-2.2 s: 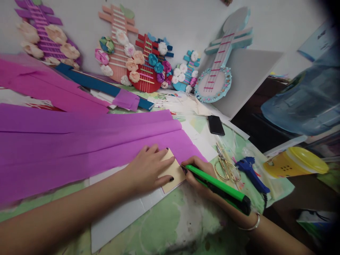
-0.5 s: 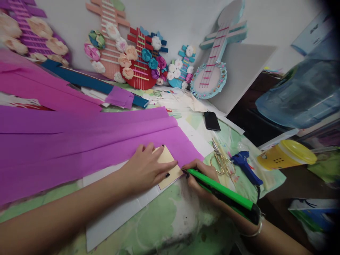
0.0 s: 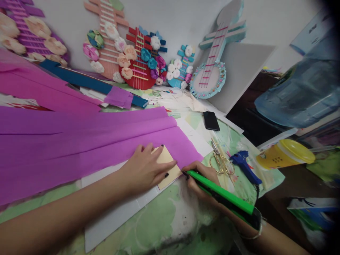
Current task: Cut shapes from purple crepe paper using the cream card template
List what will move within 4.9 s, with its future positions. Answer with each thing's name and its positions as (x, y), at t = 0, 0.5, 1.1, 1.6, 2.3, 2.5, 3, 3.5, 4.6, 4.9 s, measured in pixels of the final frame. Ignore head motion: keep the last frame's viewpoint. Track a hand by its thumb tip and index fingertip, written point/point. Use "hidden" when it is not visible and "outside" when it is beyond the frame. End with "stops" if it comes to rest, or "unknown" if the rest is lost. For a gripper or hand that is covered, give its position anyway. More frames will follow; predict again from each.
green utility knife: (222, 194) (223, 196) (225, 201) (225, 201) (237, 157) (207, 130) (171, 133) (171, 136) (169, 137) (168, 136)
left hand: (166, 171)/(177, 163) (166, 171)/(177, 163) (166, 171)/(177, 163) (166, 171)/(177, 163) (159, 176)/(175, 161) (160, 178)/(174, 161) (165, 181)/(174, 160) stops
right hand: (193, 178)/(186, 174) (195, 181)/(186, 176) (197, 182)/(188, 177) (197, 183)/(188, 178) (197, 144)/(198, 140) (178, 132)/(177, 125) (159, 138)/(157, 136) (160, 140)/(156, 136) (158, 143)/(154, 139) (158, 142)/(159, 137)

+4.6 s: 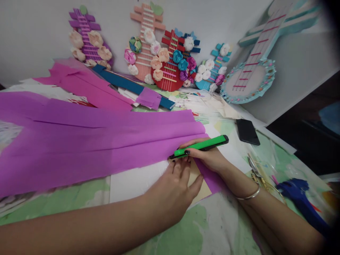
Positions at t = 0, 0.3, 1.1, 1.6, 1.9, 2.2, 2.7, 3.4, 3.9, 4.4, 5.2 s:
right hand: (186, 151)/(182, 146) (187, 151)/(187, 145) (190, 144)/(189, 145) (192, 142)/(191, 144) (192, 143)/(190, 145) (192, 143)/(191, 145) (190, 144)/(190, 146) (191, 143)/(191, 145) (192, 142)/(192, 145) (192, 143)/(192, 145) (195, 142)/(194, 144)

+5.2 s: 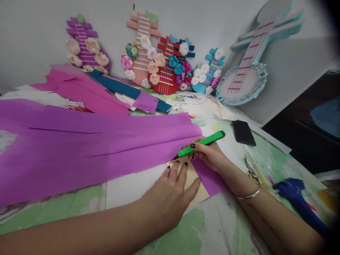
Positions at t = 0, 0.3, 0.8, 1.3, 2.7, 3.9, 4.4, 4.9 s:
green utility knife: (200, 144) (201, 144) (200, 144) (200, 145) (203, 143) (206, 142) stops
right hand: (191, 144)/(191, 147) (191, 145)/(191, 147) (192, 145)/(191, 146) (191, 146)/(190, 148) (194, 144)/(194, 147) (197, 143)/(197, 146) stops

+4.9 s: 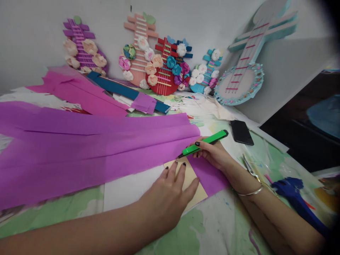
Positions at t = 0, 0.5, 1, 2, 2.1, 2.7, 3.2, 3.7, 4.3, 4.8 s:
green utility knife: (204, 142) (205, 142) (205, 143) (209, 142) (209, 142) (209, 142) (210, 141) stops
right hand: (195, 143)/(196, 146) (195, 143)/(196, 146) (196, 143)/(197, 146) (200, 143)/(200, 146) (199, 143)/(200, 146) (200, 143)/(201, 146) (201, 142)/(202, 146) (202, 142)/(204, 145) stops

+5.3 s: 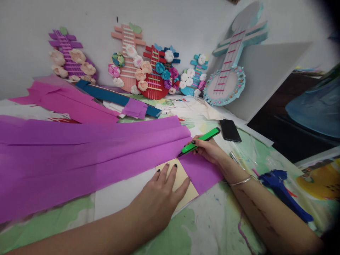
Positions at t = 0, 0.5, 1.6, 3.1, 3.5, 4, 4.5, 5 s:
green utility knife: (200, 141) (203, 136) (207, 142) (206, 140) (204, 141) (205, 142) (210, 138) (212, 136)
cream card template: (178, 182) (172, 192) (123, 213) stops
left hand: (171, 201)/(187, 179) (165, 214)/(181, 187) (170, 224)/(174, 220) (180, 192)/(187, 189) (181, 192)/(188, 188) (185, 192)/(187, 184) (181, 191)/(186, 185) (178, 187)/(182, 184)
right hand: (192, 142)/(194, 144) (199, 133)/(199, 135) (197, 142)/(199, 139) (197, 139)/(199, 137) (197, 140)/(199, 138) (194, 144)/(197, 138) (196, 140)/(199, 134) (197, 139)/(202, 131)

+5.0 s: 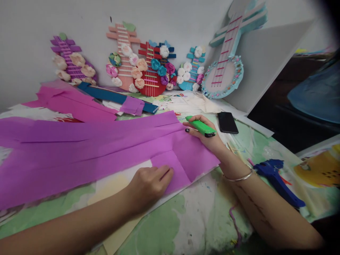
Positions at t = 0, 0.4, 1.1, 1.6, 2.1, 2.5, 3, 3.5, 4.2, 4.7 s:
green utility knife: (201, 127) (202, 127) (199, 130) (194, 134) (191, 135) (194, 133) (196, 132) (193, 133) stops
small purple crepe paper cutout: (172, 169) (172, 169) (168, 165) (168, 163) (170, 170) (172, 170) (156, 147) (152, 138) (152, 134) (157, 143)
left hand: (167, 174)/(172, 172) (166, 174)/(171, 174) (169, 175)/(171, 170) (170, 178)/(180, 172) (167, 179)/(179, 173) (168, 178)/(179, 172) (153, 147)/(162, 142) (151, 140)/(158, 137) (160, 150)/(152, 138) (158, 153)/(151, 154)
right hand: (186, 130)/(192, 122) (186, 130)/(192, 122) (187, 134)/(190, 127) (185, 135)/(189, 130) (184, 138)/(185, 131) (185, 135)/(189, 130) (187, 133)/(190, 128) (188, 136)/(188, 129) (184, 134)/(187, 130) (183, 135)/(186, 131)

